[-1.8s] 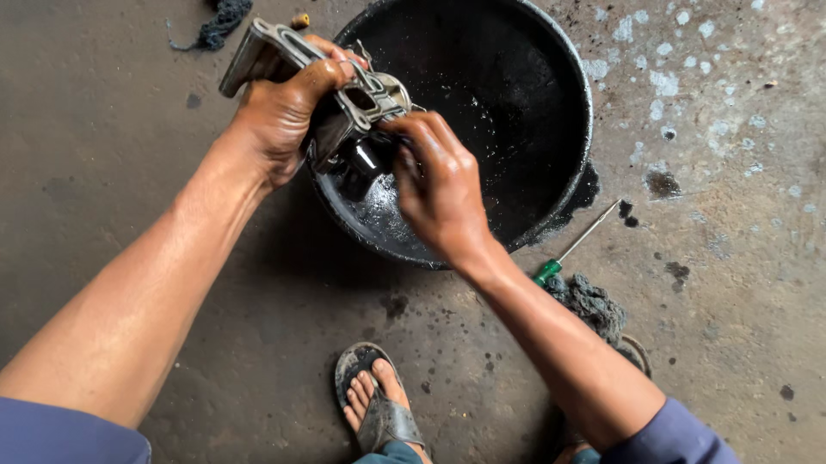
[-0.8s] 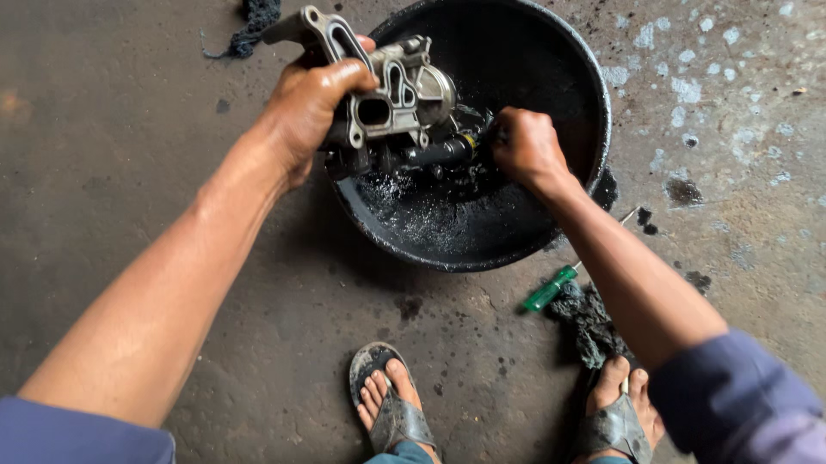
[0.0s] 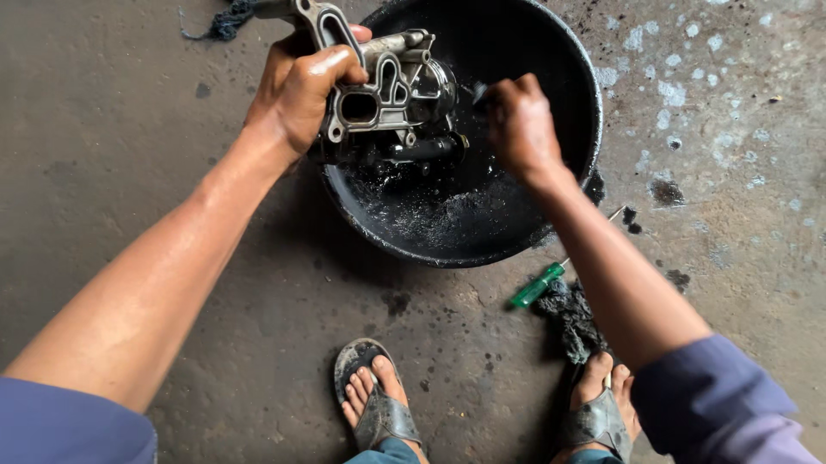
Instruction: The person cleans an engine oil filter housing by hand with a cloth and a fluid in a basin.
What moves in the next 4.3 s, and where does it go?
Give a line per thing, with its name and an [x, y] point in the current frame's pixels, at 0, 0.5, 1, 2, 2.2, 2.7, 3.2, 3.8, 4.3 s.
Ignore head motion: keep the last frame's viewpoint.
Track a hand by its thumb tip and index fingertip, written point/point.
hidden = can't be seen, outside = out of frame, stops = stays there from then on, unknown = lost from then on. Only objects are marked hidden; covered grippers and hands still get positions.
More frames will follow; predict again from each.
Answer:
metal oil filter housing: [377, 90] [371, 85] [402, 83] [461, 48] [459, 54] [444, 59] [440, 60] [436, 92] [415, 80]
small dark wet cloth: [480, 94] [418, 110] [491, 100] [523, 76] [560, 64] [495, 61] [474, 63] [514, 76] hidden
left hand: [347, 56]/[362, 67] [343, 56]/[363, 54] [397, 57]/[396, 70] [440, 24]/[421, 5] [439, 29]/[418, 9] [452, 45]/outside [432, 83]/outside [373, 80]/outside [397, 69]/outside
right hand: [498, 107]/[488, 92] [429, 149]/[423, 102] [506, 119]/[500, 89] [514, 89]/[528, 73] [554, 69]/[564, 45] [509, 70]/[477, 8] [485, 77]/[457, 4] [519, 82]/[498, 59] [495, 130]/[474, 118]

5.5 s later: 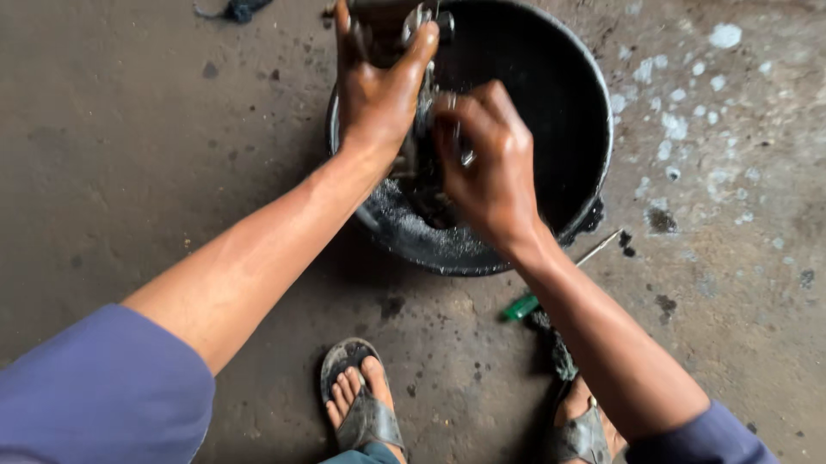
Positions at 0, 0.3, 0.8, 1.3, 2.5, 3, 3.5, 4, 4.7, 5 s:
metal oil filter housing: [419, 97] [413, 103] [429, 99] [430, 78] [404, 73] [408, 62] [413, 66] [398, 65] [408, 73] [407, 73]
small dark wet cloth: [439, 113] [463, 142] [471, 130] [478, 119] [482, 120] [461, 113] hidden hidden [468, 80] [464, 72]
left hand: [432, 34]/outside [426, 46]/[410, 56] [453, 64]/[439, 59] [437, 58]/[434, 68] [397, 58]/[394, 68] [406, 77]/[404, 88] [397, 76]/[393, 89] [381, 86]/[398, 71] [409, 100]/[405, 107] [411, 105]/[409, 108]
right hand: [443, 125]/[435, 104] [478, 159]/[473, 141] [495, 156]/[471, 133] [469, 121]/[484, 104] [477, 143]/[482, 124] [451, 117]/[453, 98] [486, 147]/[472, 130] [485, 166]/[481, 140] [454, 92]/[465, 62] [458, 64]/[466, 37]

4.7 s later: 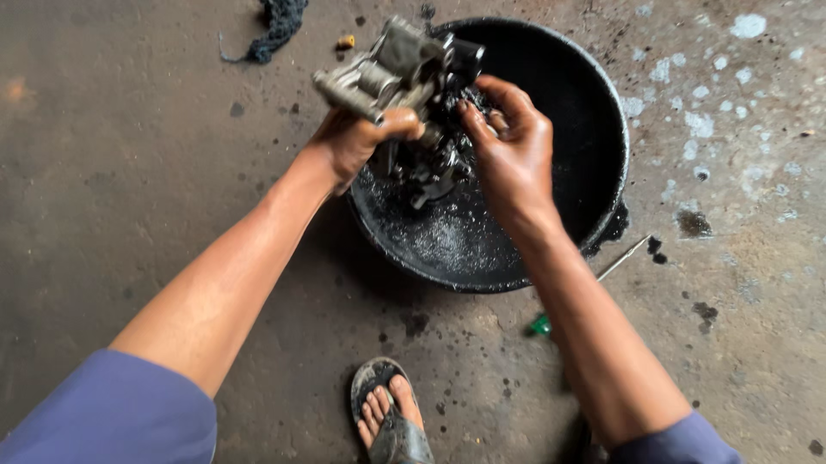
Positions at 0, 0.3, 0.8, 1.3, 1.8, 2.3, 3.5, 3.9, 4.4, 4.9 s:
metal oil filter housing: [413, 101] [412, 101] [425, 121] [423, 101] [424, 119] [419, 104] [440, 81] [439, 94] [438, 81] [447, 96]
small dark wet cloth: [470, 102] [466, 94] [490, 103] [480, 94] hidden hidden [550, 54] [528, 79] [561, 87] [456, 14]
left hand: [415, 126]/[413, 132] [417, 130]/[416, 132] [449, 144]/[434, 115] [437, 131]/[434, 112] [432, 148]/[428, 134] [437, 136]/[432, 117] [451, 112]/[446, 81] [447, 90]/[443, 97] [455, 97]/[456, 104] [472, 118]/[460, 58]
right hand: [457, 114]/[467, 85] [460, 87]/[466, 61] [481, 98]/[485, 80] [478, 90]/[491, 71] [520, 166]/[512, 144] [469, 67]/[455, 34] [538, 34]/[530, 50] [512, 78]/[531, 117] [547, 77]/[556, 106] [461, 27]/[478, 2]

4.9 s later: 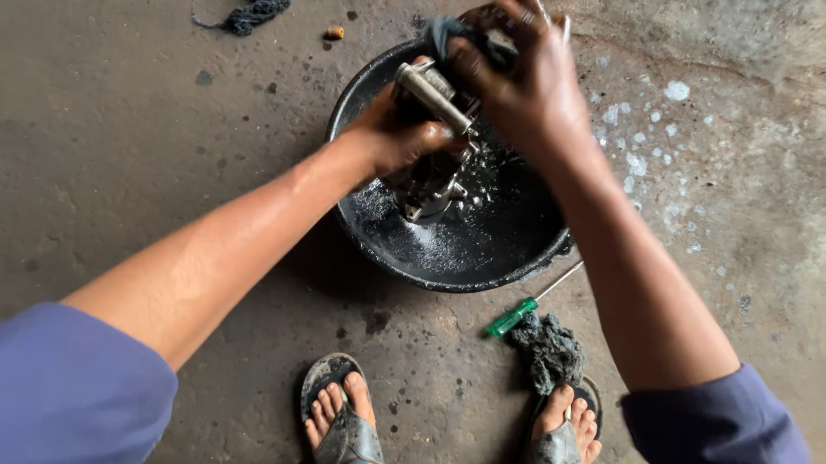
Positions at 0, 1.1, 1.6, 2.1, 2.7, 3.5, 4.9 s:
metal oil filter housing: [436, 116] [471, 116] [466, 114] [453, 111] [430, 120] [418, 103] [465, 92]
small dark wet cloth: [462, 41] [557, 72] [493, 73] [509, 125] [465, 74] [447, 77] [508, 33]
left hand: [461, 142]/[452, 83] [487, 160]/[482, 92] [482, 152]/[485, 97] [465, 151]/[469, 111] [459, 138]/[469, 78] [427, 70]/[414, 60] [477, 60]/[492, 64]
right hand: [466, 55]/[483, 36] [568, 84]/[569, 56] [526, 83]/[525, 56] [509, 147]/[499, 107] [466, 95]/[489, 51] [444, 94]/[453, 79] [496, 50]/[499, 40]

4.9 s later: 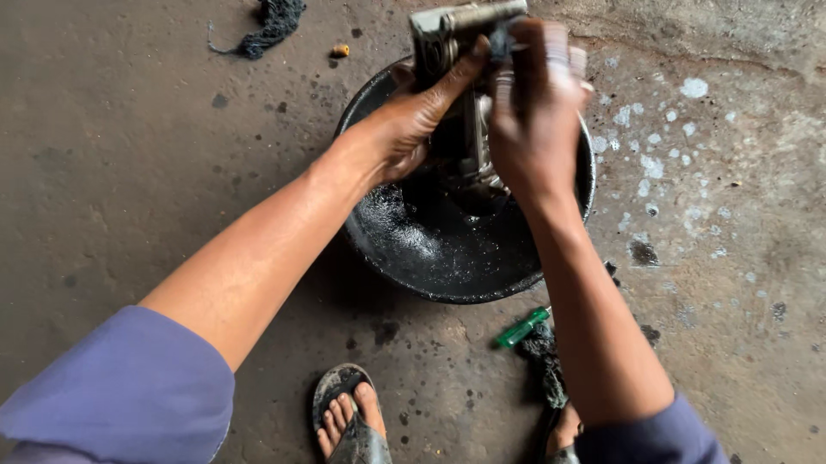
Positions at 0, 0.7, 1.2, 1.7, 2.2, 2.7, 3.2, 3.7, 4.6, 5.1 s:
metal oil filter housing: [465, 103] [445, 44] [437, 87] [439, 107] [425, 108] [417, 102] [416, 50] [387, 56] [443, 114] [425, 127]
small dark wet cloth: [503, 44] [456, 39] [491, 141] [453, 136] [457, 93] [469, 140] [443, 78] [452, 140] [504, 112] [504, 55]
left hand: [469, 72]/[493, 74] [446, 21]/[463, 39] [402, 17]/[439, 48] [411, 32]/[452, 60] [382, 9]/[421, 49] [441, 123]/[412, 92] [424, 29]/[409, 50] [423, 50]/[417, 58] [419, 97]/[427, 76] [395, 93]/[416, 91]
right hand: [492, 61]/[496, 52] [454, 79]/[464, 39] [501, 164]/[504, 134] [473, 140]/[466, 123] [469, 113]/[464, 89] [482, 152]/[486, 131] [456, 122]/[448, 93] [477, 151]/[467, 128] [530, 103]/[504, 95] [517, 71]/[519, 62]

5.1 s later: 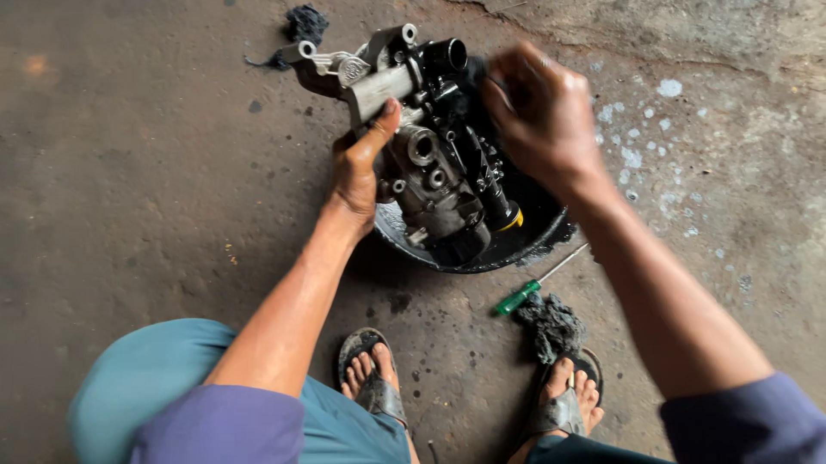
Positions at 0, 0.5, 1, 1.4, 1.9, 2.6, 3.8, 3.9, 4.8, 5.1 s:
metal oil filter housing: [416, 135] [399, 117] [397, 118] [388, 109] [376, 102] [361, 94] [389, 141] [386, 140] [354, 101] [348, 87]
small dark wet cloth: [480, 77] [498, 93] [458, 102] [465, 122] [481, 152] [514, 111] hidden hidden [414, 157] [389, 130]
left hand: [390, 108]/[409, 106] [375, 92]/[381, 87] [366, 86]/[375, 74] [353, 78]/[366, 66] [347, 77]/[344, 69] [324, 68]/[316, 62] [349, 95]/[334, 121] [348, 91]/[336, 108] [349, 78]/[319, 71] [366, 80]/[343, 73]
right hand: [492, 90]/[492, 83] [527, 119]/[521, 90] [464, 111]/[473, 84] [486, 134]/[492, 124] [478, 162]/[469, 145] [527, 112]/[505, 86] [538, 60]/[535, 79] unknown

